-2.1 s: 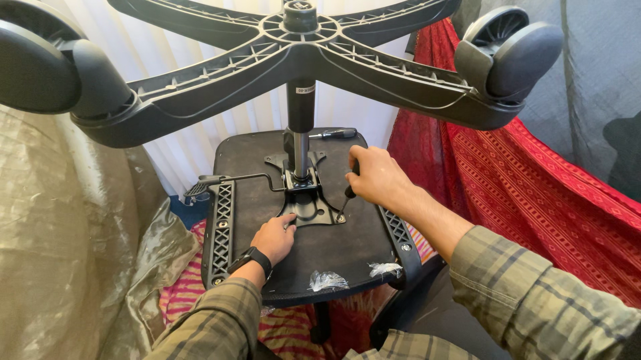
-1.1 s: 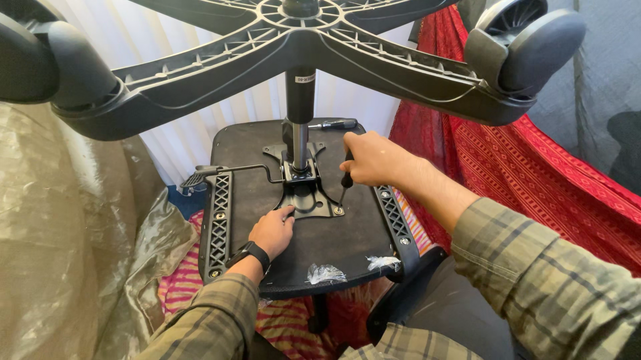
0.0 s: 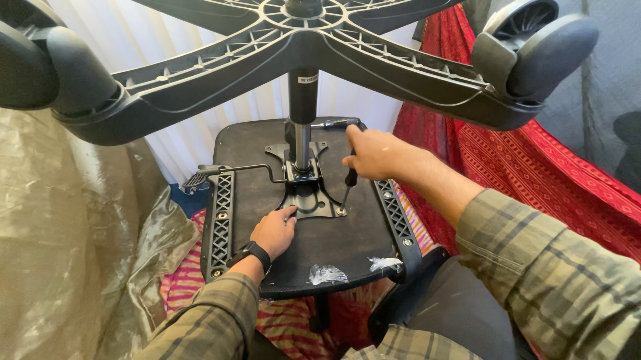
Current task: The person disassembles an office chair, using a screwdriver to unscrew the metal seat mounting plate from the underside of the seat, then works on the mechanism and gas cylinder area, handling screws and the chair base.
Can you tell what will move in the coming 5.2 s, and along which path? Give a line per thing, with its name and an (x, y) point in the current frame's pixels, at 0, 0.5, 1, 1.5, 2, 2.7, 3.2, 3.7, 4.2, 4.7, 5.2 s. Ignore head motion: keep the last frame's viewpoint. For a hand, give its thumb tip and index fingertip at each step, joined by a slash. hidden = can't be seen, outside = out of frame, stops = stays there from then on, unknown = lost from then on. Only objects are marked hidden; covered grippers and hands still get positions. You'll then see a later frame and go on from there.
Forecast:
right hand: (344, 162)/(353, 146) (339, 163)/(354, 152) (347, 168)/(350, 152) (346, 157)/(368, 156) (348, 170)/(353, 156) (344, 170)/(357, 158) (344, 173)/(346, 159) (345, 166)/(359, 157) (358, 168)/(359, 148) (346, 159)/(366, 152) (343, 161)/(354, 143)

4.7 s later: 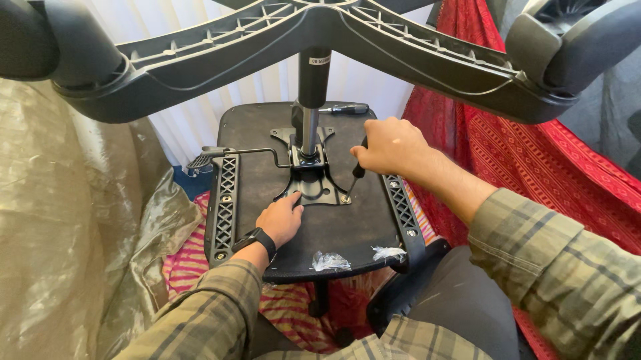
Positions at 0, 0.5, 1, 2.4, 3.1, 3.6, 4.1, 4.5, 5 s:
black-handled screwdriver: (360, 169) (357, 168) (346, 170) (363, 181) (369, 224) (342, 216) (352, 215) (340, 212) (318, 200)
handful of metal screws: hidden hidden hidden hidden hidden hidden hidden (266, 216) (300, 213)
silver screw with washer: (346, 199) (344, 200) (339, 199) (341, 212) (349, 217) stops
left hand: (300, 208)/(298, 193) (299, 207)/(298, 192) (299, 206)/(297, 191) (273, 190)/(275, 182) (272, 201)/(276, 193) (273, 204)/(276, 195) (279, 204)/(278, 193) (262, 195)/(277, 197) (286, 194)/(305, 194)
right hand: (354, 151)/(375, 144) (351, 152)/(363, 134) (341, 154)/(349, 139) (361, 167)/(385, 154) (367, 231)/(381, 251) (344, 232)/(356, 232) (354, 234)/(365, 224) (339, 231)/(352, 231) (309, 220)/(312, 213)

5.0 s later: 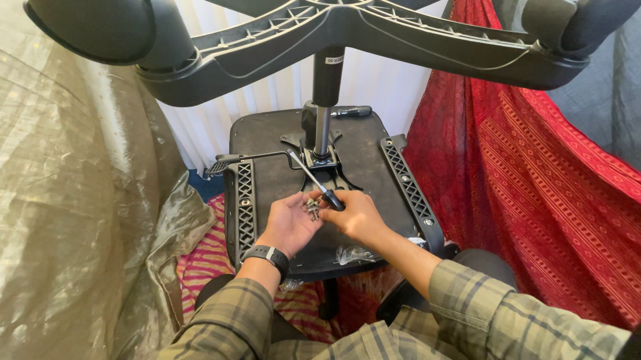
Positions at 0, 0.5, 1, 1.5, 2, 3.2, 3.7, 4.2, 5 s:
black-handled screwdriver: (330, 195) (334, 194) (335, 191) (348, 201) (367, 204) (382, 209) (383, 220) (389, 230) (394, 233)
left hand: (300, 191)/(318, 191) (300, 189)/(316, 190) (311, 195)/(329, 192) (335, 204)/(339, 207) (362, 206)/(370, 202) (378, 215)/(388, 208) (376, 223)/(386, 218) (374, 230)/(387, 228) (341, 224)/(344, 223)
right hand: (322, 213)/(324, 207) (327, 215)/(327, 208) (329, 209)/(329, 202) (341, 218)/(345, 217) (366, 218)/(373, 210) (387, 227)/(394, 220) (387, 237)/(392, 226) (390, 248)/(395, 239) (388, 245)/(402, 241)

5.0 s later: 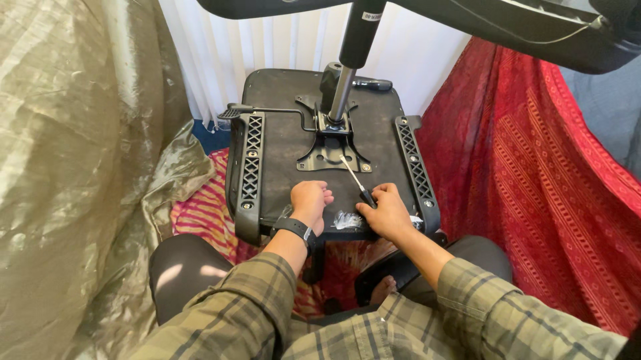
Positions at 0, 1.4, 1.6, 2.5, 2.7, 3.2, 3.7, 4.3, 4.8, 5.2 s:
black-handled screwdriver: (366, 195) (347, 179) (347, 180) (358, 176) (357, 177) (361, 178) (367, 186) (343, 230) (336, 262) (326, 273)
handful of metal screws: hidden hidden (312, 210) (331, 292) (332, 294) (341, 294) (343, 294) (329, 257) (315, 272) hidden
left hand: (322, 180)/(324, 181) (303, 181)/(307, 181) (314, 198)/(319, 200) (335, 263)/(332, 279) (338, 265)/(333, 283) (346, 266)/(342, 283) (344, 270)/(351, 284) (322, 236)/(337, 236) (317, 259)/(322, 258) (317, 267)/(316, 273)
right hand: (358, 204)/(371, 203) (338, 190)/(352, 193) (339, 190)/(351, 193) (348, 193)/(352, 195) (348, 194)/(353, 198) (350, 195)/(354, 199) (356, 202)/(364, 207) (342, 251)/(339, 251) (347, 281)/(340, 277) (339, 289)/(335, 283)

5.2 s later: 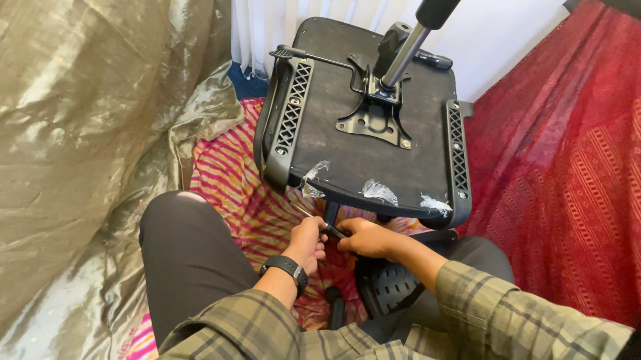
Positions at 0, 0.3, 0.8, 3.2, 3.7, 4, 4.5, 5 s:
black-handled screwdriver: (330, 229) (322, 237) (320, 252) (336, 293) (337, 298) (344, 294) (319, 287) (319, 346)
left hand: (323, 223)/(321, 228) (320, 222)/(318, 233) (311, 227)/(315, 239) (338, 282)/(348, 292) (338, 285)/(349, 294) (337, 275)/(348, 278) (311, 267)/(321, 261) (307, 328)/(315, 333)
right hand: (340, 247)/(337, 241) (329, 253)/(325, 249) (357, 245)/(358, 249) unknown

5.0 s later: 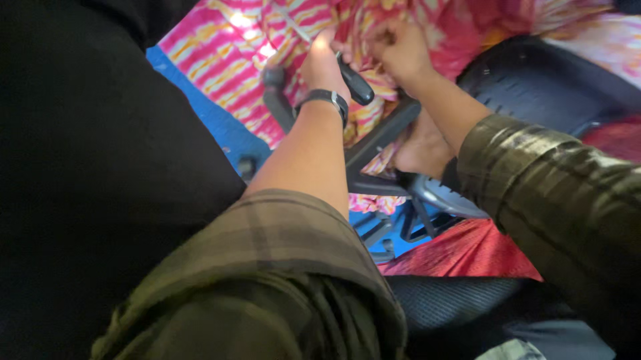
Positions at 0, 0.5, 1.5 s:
black-handled screwdriver: (334, 58) (318, 78) (395, 18)
left hand: (333, 18)/(339, 37) (308, 31)/(320, 52) outside
right hand: (358, 32)/(358, 28) (345, 30)/(326, 43) unknown

